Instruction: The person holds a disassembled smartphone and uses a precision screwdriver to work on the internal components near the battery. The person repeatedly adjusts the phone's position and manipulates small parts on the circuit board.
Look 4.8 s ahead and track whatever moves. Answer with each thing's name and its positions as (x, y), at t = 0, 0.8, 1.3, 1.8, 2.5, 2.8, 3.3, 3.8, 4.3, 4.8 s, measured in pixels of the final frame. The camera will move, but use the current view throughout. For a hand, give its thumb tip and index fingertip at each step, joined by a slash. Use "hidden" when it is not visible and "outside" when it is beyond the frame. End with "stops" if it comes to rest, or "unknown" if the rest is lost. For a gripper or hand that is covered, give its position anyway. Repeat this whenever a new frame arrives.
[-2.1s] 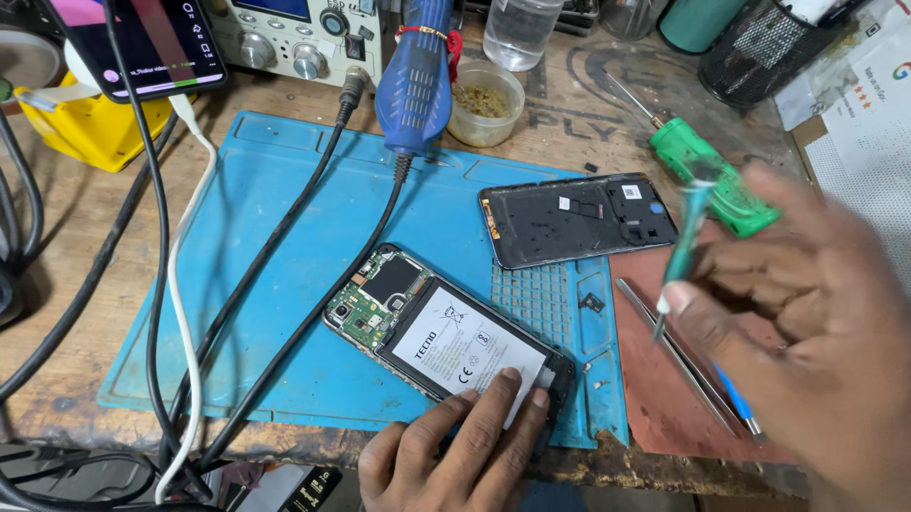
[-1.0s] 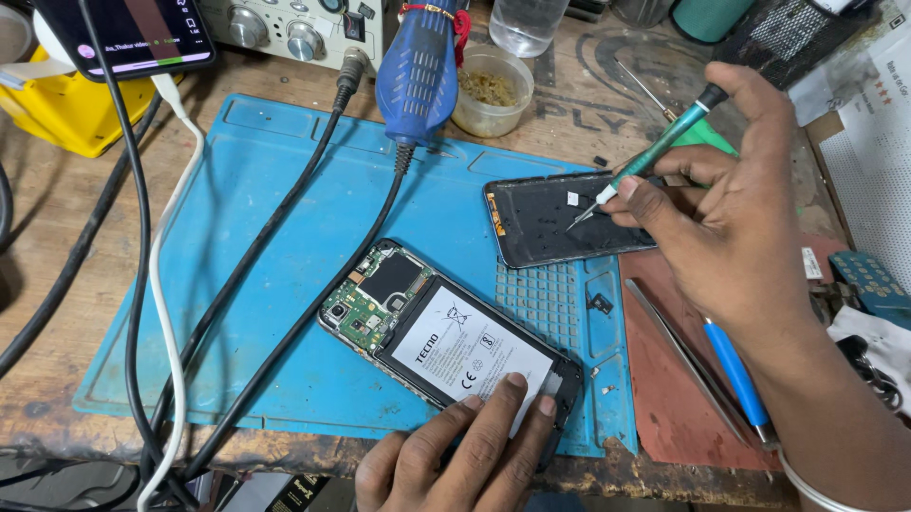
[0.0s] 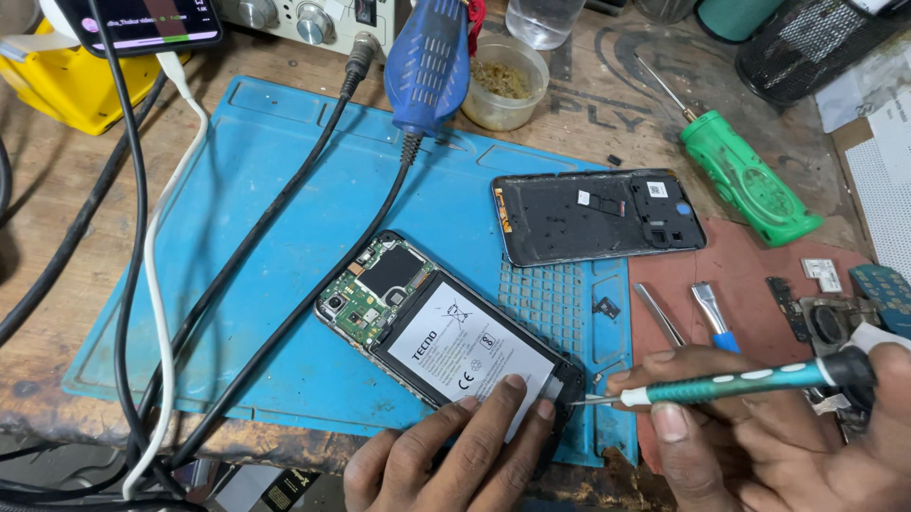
teal precision screwdriver: (719, 385) (718, 395) (679, 390) (661, 381) (653, 391) (731, 414) (718, 422) (717, 425) (710, 430) (705, 433)
left hand: (517, 443)/(535, 412) (516, 439)/(539, 410) (517, 441)/(536, 410) (520, 440)/(535, 404) (516, 451)/(533, 405) (554, 467)/(529, 427) (557, 468)/(541, 453) (571, 477)/(531, 450) (563, 476)/(534, 461) (558, 483)/(535, 470)
right hand: (685, 396)/(726, 348) (648, 414)/(761, 337) (725, 379)/(689, 333) (738, 330)/(641, 383) (637, 425)/(698, 344) (659, 429)/(657, 392) (663, 452)/(670, 414) (654, 451)/(657, 421) (759, 443)/(640, 422) (701, 445)/(624, 446)

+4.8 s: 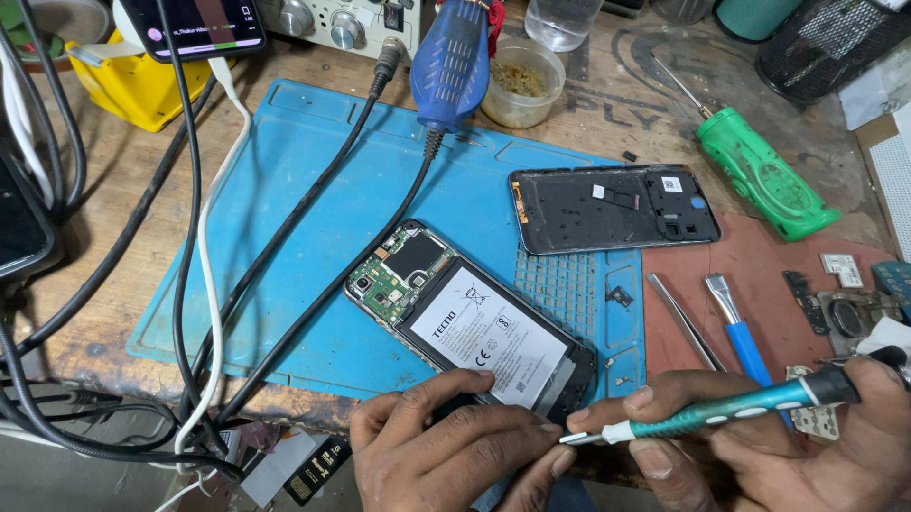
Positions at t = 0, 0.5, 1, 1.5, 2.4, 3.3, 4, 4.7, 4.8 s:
teal precision screwdriver: (712, 412) (716, 420) (695, 424) (741, 420) (734, 438) (721, 430) (688, 442) (726, 414) (714, 422)
left hand: (567, 450)/(544, 437) (573, 462)/(548, 436) (565, 459)/(549, 439) (575, 468)/(540, 454) (582, 471)/(550, 454) (591, 481)/(548, 431) (581, 470)/(556, 456) (579, 494)/(530, 424) (563, 485)/(520, 427)
right hand: (706, 422)/(633, 426) (768, 382)/(642, 421) (818, 328)/(596, 417) (697, 454)/(695, 427) (693, 465)/(679, 423) (670, 462)/(643, 412) (783, 354)/(622, 437) (666, 422)/(667, 387) (663, 442)/(663, 414)

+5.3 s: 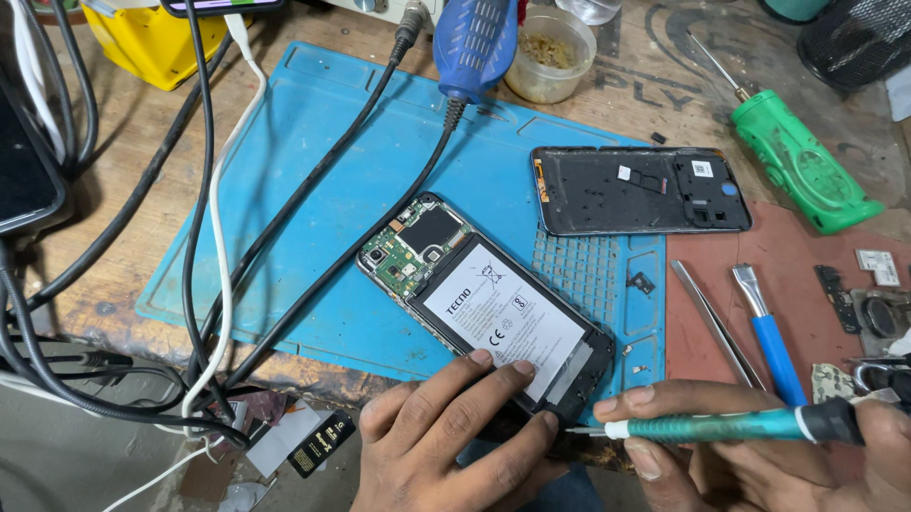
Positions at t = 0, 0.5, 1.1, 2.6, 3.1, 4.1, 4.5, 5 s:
teal precision screwdriver: (715, 427) (657, 478) (654, 425) (633, 461) (764, 200) (797, 333) (769, 324) (761, 327)
left hand: (565, 464)/(546, 428) (569, 464)/(546, 429) (542, 430)/(543, 426) (550, 441)/(548, 437) (545, 435)/(546, 432) stops
right hand: (657, 444)/(663, 416) (615, 472)/(678, 425) (750, 401)/(653, 425) (686, 416)/(583, 434) (734, 235)/(892, 197) (765, 335)/outside (743, 341)/outside (735, 334)/(905, 327)

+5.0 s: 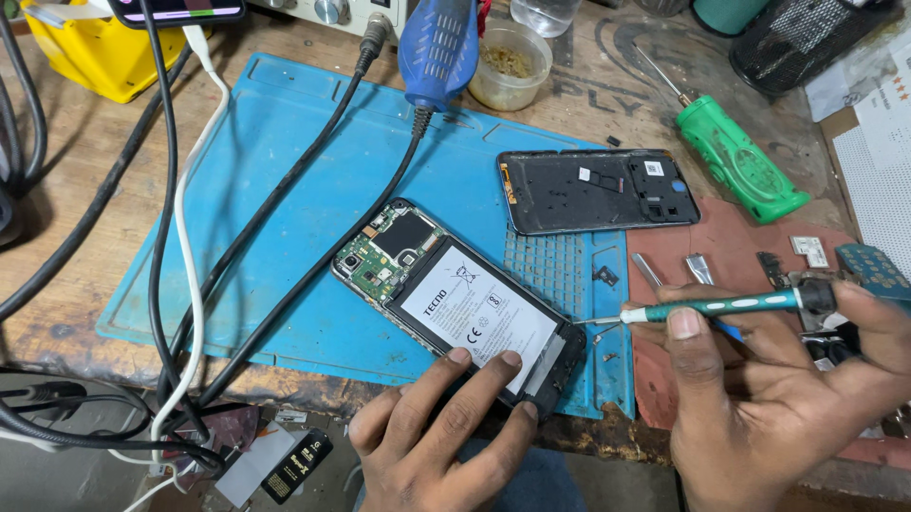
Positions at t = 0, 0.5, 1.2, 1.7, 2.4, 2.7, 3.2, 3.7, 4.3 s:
teal precision screwdriver: (707, 307) (712, 309) (697, 317) (652, 295) (648, 283) (652, 297) (648, 287) (674, 166) (673, 171)
right hand: (686, 316)/(823, 297) (692, 321)/(828, 308) (663, 326)/(806, 302) (615, 304)/(731, 225) (624, 332)/(738, 236) (629, 323)/(746, 240) (630, 330)/(741, 253) (673, 178)/(769, 153) (670, 173)/(769, 137)

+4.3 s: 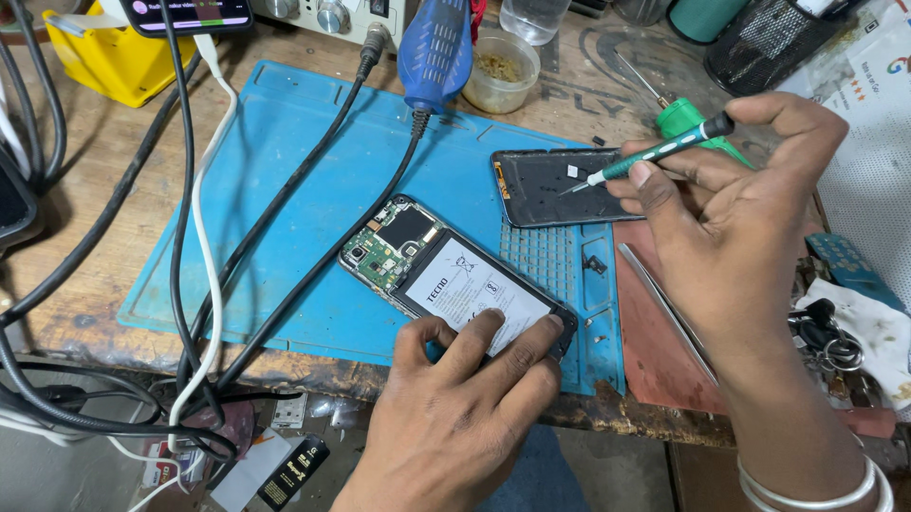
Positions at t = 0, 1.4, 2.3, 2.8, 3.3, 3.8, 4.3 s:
teal precision screwdriver: (652, 155) (704, 314) (655, 294) (657, 270) (657, 261) (648, 270) (724, 197)
left hand: (520, 402)/(528, 383) (538, 387)/(564, 345) (537, 392)/(566, 348) (532, 403)/(568, 352) stops
right hand: (650, 158)/(733, 119) (707, 323)/(800, 305) (640, 323)/(736, 257) (626, 307)/(743, 220) (617, 314)/(716, 215) (627, 313)/(726, 220) (718, 220)/(813, 181)

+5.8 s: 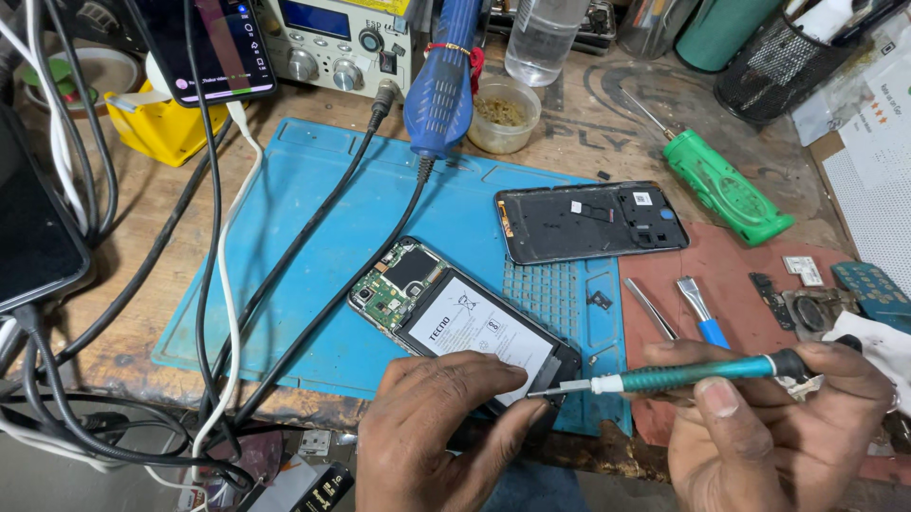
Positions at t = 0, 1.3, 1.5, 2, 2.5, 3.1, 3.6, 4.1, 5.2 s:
teal precision screwdriver: (669, 377) (683, 368) (686, 376) (675, 351) (659, 414) (623, 411) (602, 393) (568, 393) (562, 425)
left hand: (536, 410)/(512, 380) (522, 431)/(512, 375) (484, 431)/(477, 369) (478, 428)/(477, 397) (453, 426)/(463, 404) (455, 433)/(462, 411) (478, 443)/(492, 410) (474, 446)/(492, 392) (477, 431)/(491, 402)
right hand: (718, 381)/(798, 341) (670, 378)/(802, 313) (666, 391)/(811, 331) (656, 371)/(791, 342) (708, 372)/(620, 362) (693, 364)/(600, 396) (658, 376)/(638, 353) (590, 377)/(616, 307) (556, 442)/(609, 358)

